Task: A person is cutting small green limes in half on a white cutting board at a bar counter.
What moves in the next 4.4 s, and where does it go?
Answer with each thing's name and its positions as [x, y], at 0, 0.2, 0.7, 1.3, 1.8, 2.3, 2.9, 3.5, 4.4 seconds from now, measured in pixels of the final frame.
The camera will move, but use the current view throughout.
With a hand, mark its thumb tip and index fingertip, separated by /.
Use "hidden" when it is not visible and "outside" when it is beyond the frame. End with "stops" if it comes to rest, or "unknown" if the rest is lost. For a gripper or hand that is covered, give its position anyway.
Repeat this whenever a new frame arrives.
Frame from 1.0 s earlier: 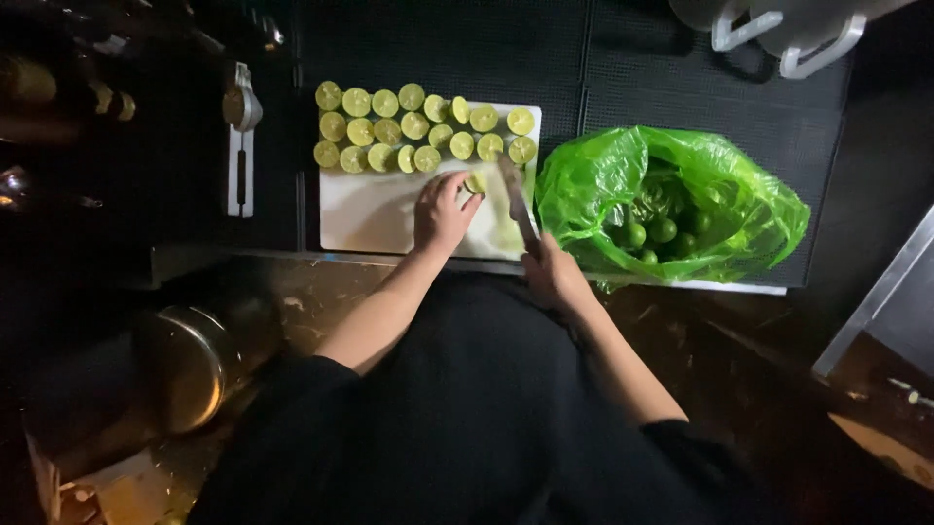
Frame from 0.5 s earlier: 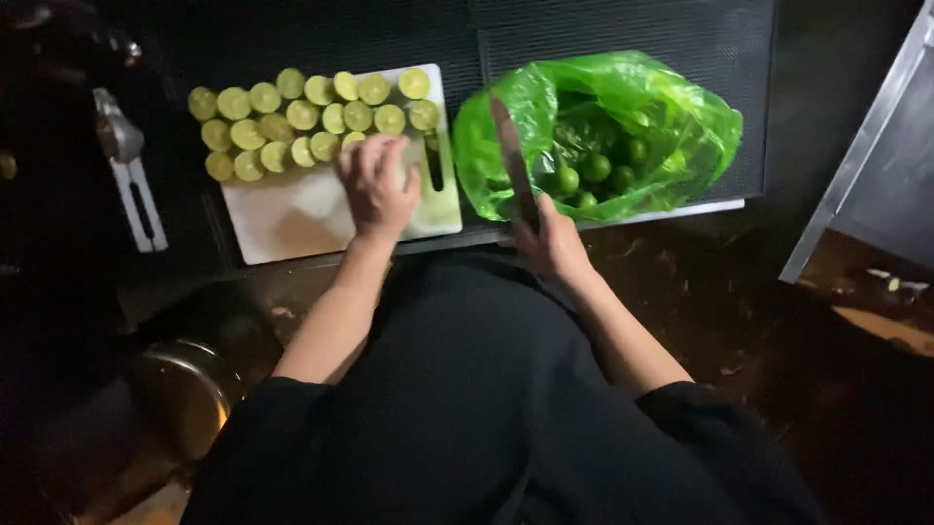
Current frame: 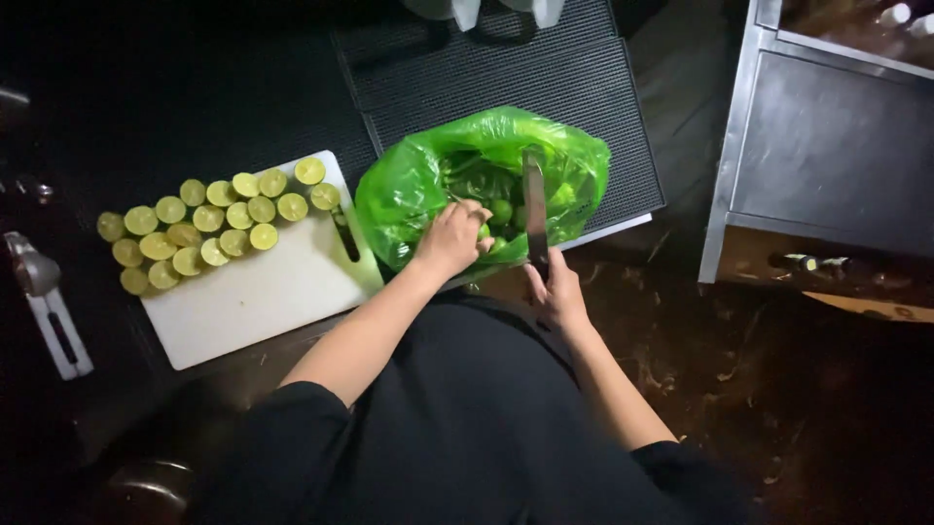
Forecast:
kitchen knife: [536, 219] [528, 218] [455, 202] [347, 274] [355, 297] [357, 303] [362, 299] [346, 302] [334, 314]
whole green lime: [482, 232] [478, 233] [354, 266] [290, 301] [293, 298] [279, 302] [282, 312] stops
left hand: [493, 243]/[484, 217] [488, 248]/[478, 222] [346, 257]/[348, 250] [319, 303]/[280, 287] [310, 305]/[284, 289] [297, 307]/[266, 297] [297, 309]/[275, 300] [297, 314]/[272, 304] [290, 326]/[275, 315]
right hand: [524, 267]/[538, 262] [521, 266]/[532, 259] [464, 261]/[475, 249] [373, 319]/[388, 310] [379, 336]/[398, 327] [384, 335]/[393, 319] [398, 337]/[402, 317] [384, 337]/[388, 317] [390, 343]/[383, 328]

